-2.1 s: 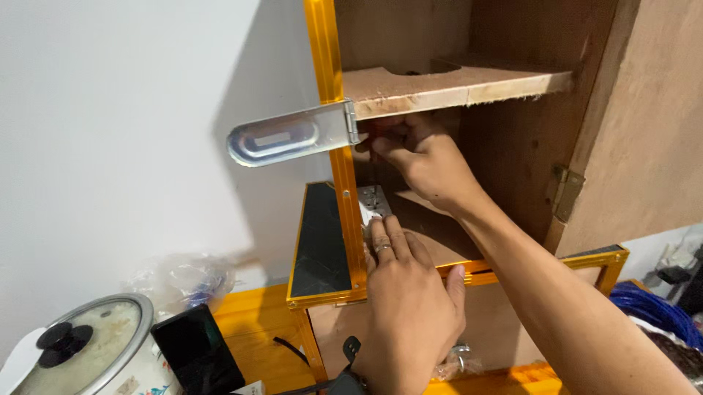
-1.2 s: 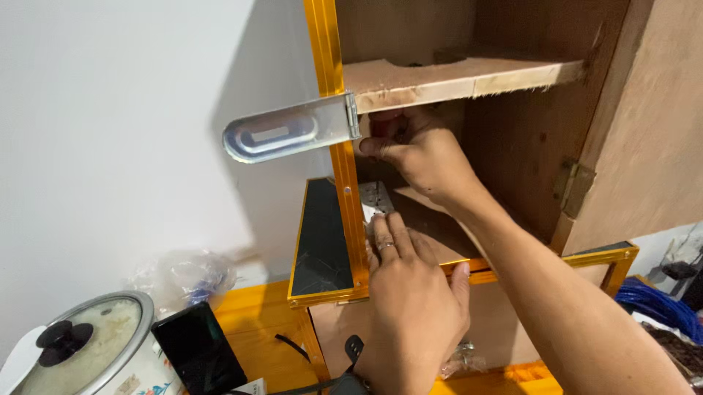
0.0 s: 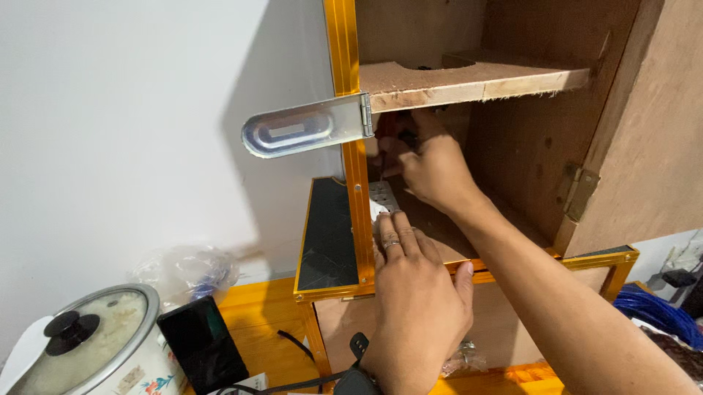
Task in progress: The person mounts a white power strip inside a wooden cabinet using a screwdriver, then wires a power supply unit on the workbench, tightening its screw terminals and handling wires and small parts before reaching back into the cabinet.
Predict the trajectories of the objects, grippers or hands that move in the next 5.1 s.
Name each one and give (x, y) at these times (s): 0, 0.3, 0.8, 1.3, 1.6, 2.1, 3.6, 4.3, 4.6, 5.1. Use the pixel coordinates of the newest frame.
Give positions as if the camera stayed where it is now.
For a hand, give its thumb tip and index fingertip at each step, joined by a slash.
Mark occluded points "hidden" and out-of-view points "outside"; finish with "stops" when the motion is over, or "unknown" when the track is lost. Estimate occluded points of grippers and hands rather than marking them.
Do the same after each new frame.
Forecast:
red-handled screwdriver: (386, 134) (381, 137) (380, 133) (382, 126) (380, 125) (377, 132) (379, 123) (377, 129) (376, 123) (380, 124)
right hand: (397, 146)/(397, 112) (383, 145)/(381, 129) (381, 142)/(381, 124) (403, 144)/(399, 138) (395, 147)/(401, 158) (385, 132)/(377, 122) (393, 145)/(386, 142) (385, 140)/(381, 125) (397, 140)/(390, 127) (386, 136)/(382, 121)

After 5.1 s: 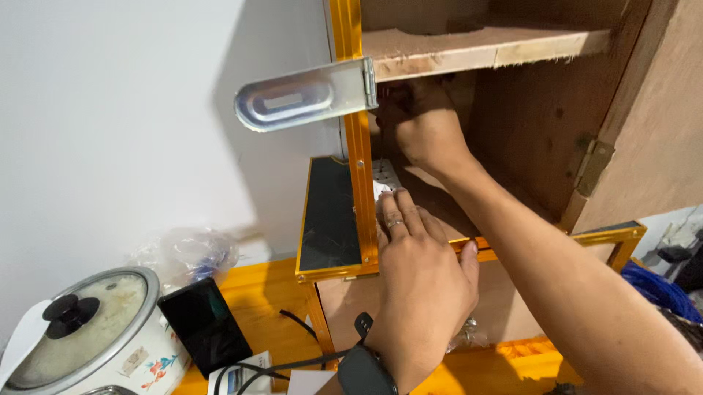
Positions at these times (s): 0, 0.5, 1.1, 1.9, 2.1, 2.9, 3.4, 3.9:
red-handled screwdriver: (384, 103) (391, 103) (393, 99) (395, 95) (390, 97) (399, 99) (477, 137) (508, 245)
left hand: (471, 247)/(413, 211) (471, 245)/(413, 211) (470, 244)/(413, 209) (470, 247)/(414, 213) (471, 243)/(413, 209) (471, 245)/(414, 211) (447, 288)/(457, 254) (402, 351)/(407, 338)
right hand: (391, 116)/(386, 101) (380, 112)/(383, 89) (411, 127)/(410, 122) (409, 131)/(412, 137) (408, 123)/(399, 84) (409, 126)/(397, 110) (464, 145)/(461, 142) (497, 283)/(477, 236)

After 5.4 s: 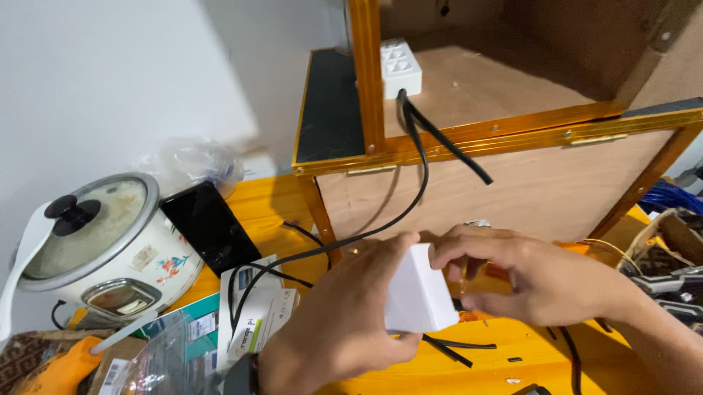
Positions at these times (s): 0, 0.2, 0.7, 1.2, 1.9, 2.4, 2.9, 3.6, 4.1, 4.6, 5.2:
small white cardboard box: (417, 291) (426, 303) (438, 268) (442, 267) (430, 272) (431, 267) (430, 271) (409, 278) (412, 286) (426, 273) (446, 264)
perforated metal power supply unit: hidden hidden hidden hidden (439, 264) (423, 253) (437, 260) (469, 261) (537, 258) (502, 264) (478, 274)
left hand: (413, 339)/(406, 236) (417, 334)/(424, 233) (431, 301)/(404, 223) (428, 309)/(415, 223) (420, 319)/(436, 229) (429, 305)/(397, 212) (414, 314)/(409, 220) (406, 320)/(396, 215) (395, 347)/(391, 238) (421, 345)/(397, 215) (451, 333)/(396, 218)
right hand: (468, 313)/(433, 272) (475, 326)/(439, 262) (443, 274)/(466, 249) (449, 269)/(455, 257) (495, 246)/(497, 196) (473, 313)/(458, 283) (471, 292)/(446, 248) (526, 291)/(491, 236) (598, 267)/(538, 215) (518, 265)/(477, 235) (489, 271)/(473, 219)

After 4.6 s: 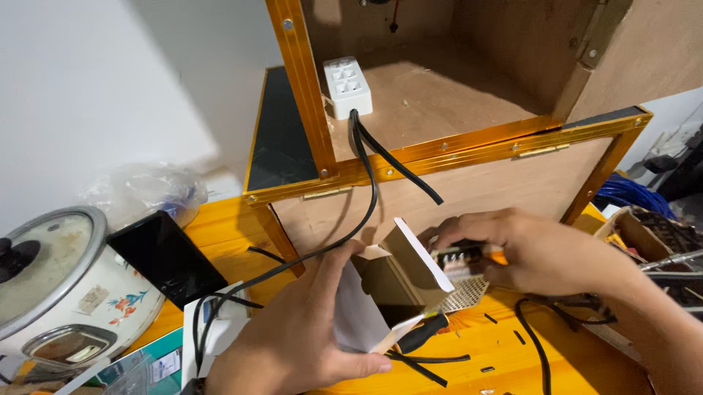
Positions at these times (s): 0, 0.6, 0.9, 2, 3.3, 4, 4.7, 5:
small white cardboard box: (384, 294) (405, 282) (408, 292) (164, 267) (239, 261) stops
perforated metal power supply unit: (461, 276) (438, 289) (438, 289) (438, 289) (438, 278) (409, 295) (413, 300) (419, 305)
left hand: (384, 369)/(355, 236) (415, 352)/(354, 239) (433, 352)/(363, 246) (210, 304)/(108, 198) (273, 262)/(242, 246) (416, 344)/(411, 268) (407, 341)/(424, 288) (410, 341)/(427, 289)
right hand: (477, 276)/(436, 249) (446, 287)/(430, 234) (435, 314)/(410, 244) (452, 314)/(423, 268) (451, 289)/(439, 239) (421, 306)/(424, 273) (537, 236)/(533, 211) (582, 231)/(562, 215)

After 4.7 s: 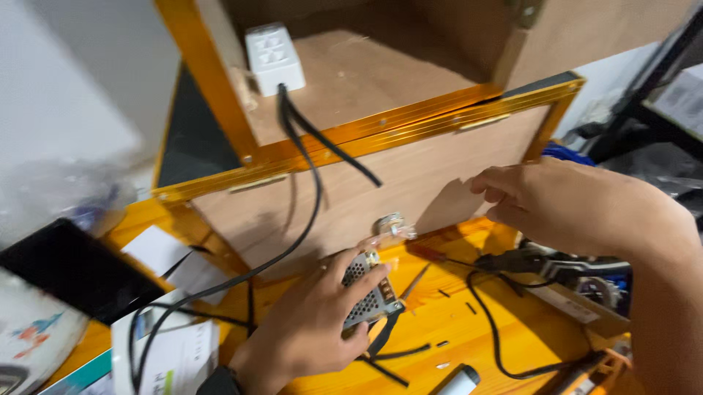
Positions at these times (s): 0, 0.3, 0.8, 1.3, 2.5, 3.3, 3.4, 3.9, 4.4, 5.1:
perforated metal power supply unit: (367, 290) (373, 294) (358, 293) (343, 315) (335, 312) (322, 316) stops
black and orange screwdriver: (389, 323) (389, 323) (389, 323) (389, 323) (377, 243) (447, 197) (435, 201) (415, 215) (397, 232) (398, 227)
left hand: (365, 332)/(378, 274) (368, 331)/(382, 276) (352, 327)/(367, 273) (344, 344)/(355, 294) (375, 299)/(373, 291) (389, 308)/(378, 301) (377, 300)/(368, 293) (349, 300)/(329, 300) (363, 299)/(353, 302) (338, 287)/(332, 265)
right hand: (484, 210)/(479, 184) (524, 200)/(506, 186) (458, 268)/(430, 252) (429, 261)/(407, 239) (390, 265)/(371, 205) (453, 200)/(460, 148) (449, 204)/(451, 155) (436, 207)/(435, 172) (400, 230)/(403, 190) (408, 233)/(413, 200)

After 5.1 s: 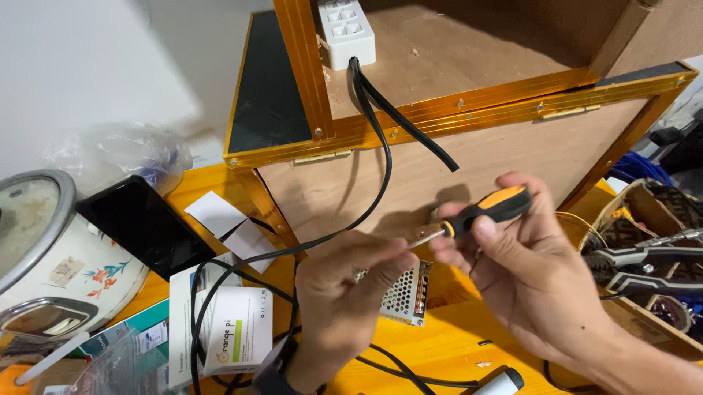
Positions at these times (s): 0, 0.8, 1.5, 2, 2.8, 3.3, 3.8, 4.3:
black and orange screwdriver: (483, 213) (475, 237) (444, 264) (440, 267) (431, 267) (427, 285) (425, 267) (424, 271)
left hand: (408, 267)/(405, 243) (403, 296)/(424, 265) (407, 322)/(428, 295) (406, 322)/(424, 298) (397, 319)/(428, 294) (395, 312)/(419, 290) (398, 320)/(417, 294) (404, 320)/(418, 293)
right hand: (491, 221)/(499, 187) (469, 261)/(467, 203) (435, 291)/(435, 255) (432, 297)/(428, 253) (425, 295)/(434, 250) (430, 304)/(417, 285) (451, 266)/(426, 235) (445, 287)/(426, 269)

